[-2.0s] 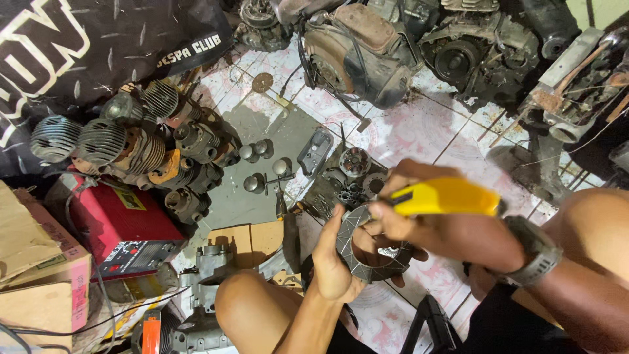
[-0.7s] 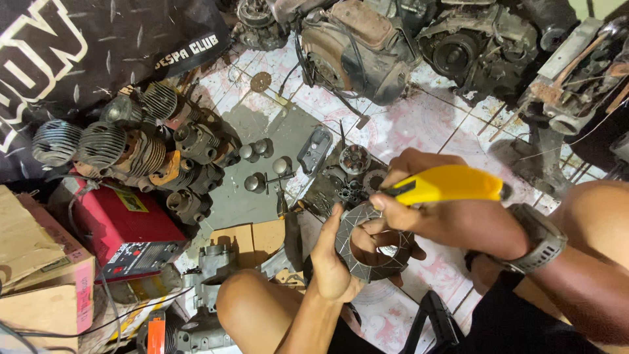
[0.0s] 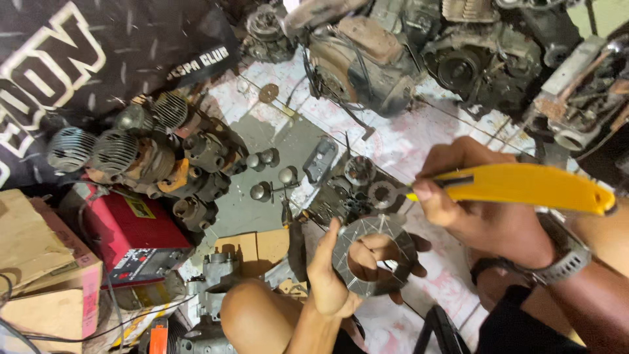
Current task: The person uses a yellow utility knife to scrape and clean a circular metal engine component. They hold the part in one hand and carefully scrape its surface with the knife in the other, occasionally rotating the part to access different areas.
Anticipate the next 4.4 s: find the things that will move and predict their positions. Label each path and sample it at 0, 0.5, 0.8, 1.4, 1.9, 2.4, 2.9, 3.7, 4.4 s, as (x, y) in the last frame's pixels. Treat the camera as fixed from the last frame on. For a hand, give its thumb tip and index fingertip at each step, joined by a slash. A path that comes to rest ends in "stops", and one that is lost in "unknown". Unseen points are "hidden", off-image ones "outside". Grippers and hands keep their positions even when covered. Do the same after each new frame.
yellow utility knife: (513, 184) (481, 216) (475, 223) (453, 204) (449, 213) (443, 221) (442, 224) (453, 267) (415, 287)
grooved dark metal ring (clutch plate): (374, 257) (376, 258) (370, 250) (367, 247) (368, 247) (366, 249) (366, 250) (359, 246) (354, 247)
left hand: (337, 224)/(426, 254) (335, 236)/(409, 240) (332, 221)/(403, 221) (333, 229)/(397, 227) (333, 231)/(393, 234) (330, 230)/(384, 236) (333, 231)/(394, 232) (317, 233)/(366, 225) (312, 235)/(356, 212)
right hand: (417, 196)/(430, 185) (400, 222)/(398, 213) (397, 225)/(395, 215) (385, 219)/(388, 206) (378, 221)/(385, 212) (373, 225)/(382, 219) (370, 231)/(381, 219) (377, 260)/(377, 237) (356, 275)/(354, 249)

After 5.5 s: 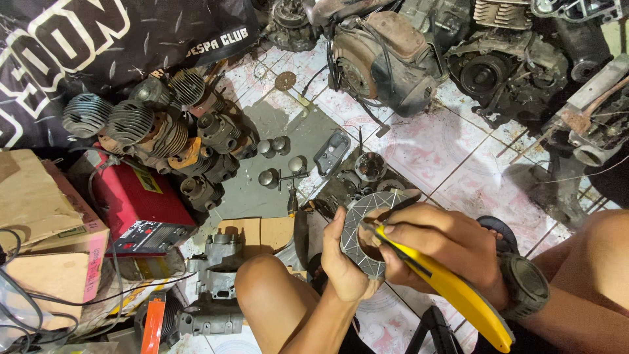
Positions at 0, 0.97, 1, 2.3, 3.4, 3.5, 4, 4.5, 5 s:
left hand: (339, 218)/(387, 211) (340, 217)/(390, 214) (341, 216)/(394, 217) (341, 214)/(395, 213) (340, 212)/(400, 212) (339, 213)/(390, 213) stops

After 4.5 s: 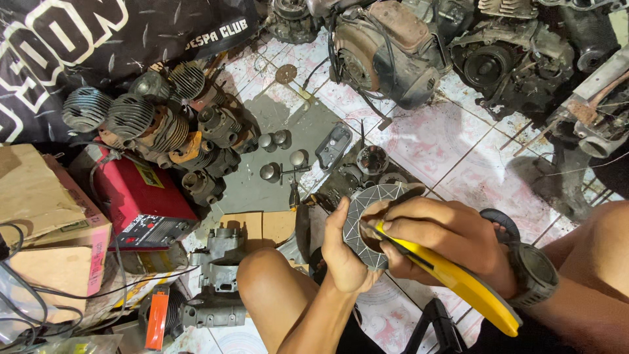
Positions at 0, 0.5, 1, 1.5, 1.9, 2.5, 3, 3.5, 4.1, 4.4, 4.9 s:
yellow utility knife: (448, 272) (447, 271) (448, 272) (447, 275) (452, 281) (454, 281) (454, 284) (455, 281) (452, 275) (454, 279) (456, 280)
left hand: (342, 206)/(390, 205) (341, 205)/(393, 204) (343, 205)/(391, 210) (343, 204)/(394, 209) (343, 207)/(401, 209) (349, 203)/(403, 210) (352, 204)/(406, 213) (354, 204)/(406, 217) (353, 204)/(394, 217) (353, 203)/(405, 213) (353, 204)/(408, 213)
right hand: (388, 261)/(384, 233) (386, 259)/(384, 232) (388, 262)/(384, 235) (386, 264)/(383, 236) (385, 266)/(382, 241) (388, 269)/(383, 244) (387, 266)/(383, 245) (388, 264)/(383, 242) (388, 262)/(383, 238) (390, 269)/(384, 245) (387, 270)/(387, 249)

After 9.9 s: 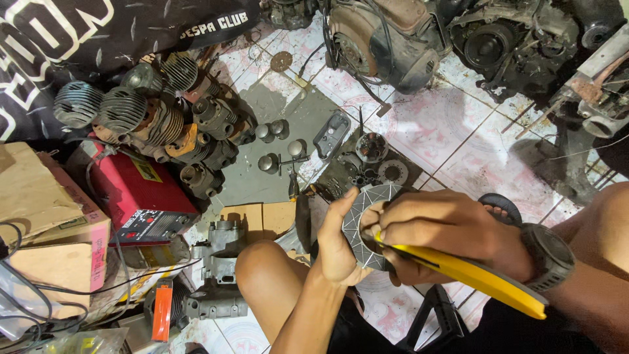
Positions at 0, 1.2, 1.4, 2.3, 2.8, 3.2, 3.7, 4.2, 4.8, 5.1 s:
yellow utility knife: (462, 272) (467, 257) (466, 264) (458, 262) (458, 268) (458, 270) (461, 268) (460, 258) stops
left hand: (354, 195)/(408, 201) (335, 191)/(406, 181) (338, 189)/(408, 184) (341, 190)/(405, 189) (340, 190)/(405, 191) (340, 191)/(404, 189) (339, 190)/(402, 195) (338, 190)/(404, 191) (338, 191)/(392, 206) (339, 190)/(396, 200)
right hand: (391, 266)/(384, 245) (401, 256)/(394, 217) (396, 256)/(388, 222) (387, 249)/(382, 226) (385, 251)/(382, 230) (384, 251)/(380, 230) (387, 252)/(390, 228) (389, 245)/(390, 223) (391, 249)/(387, 224) (387, 249)/(384, 226)

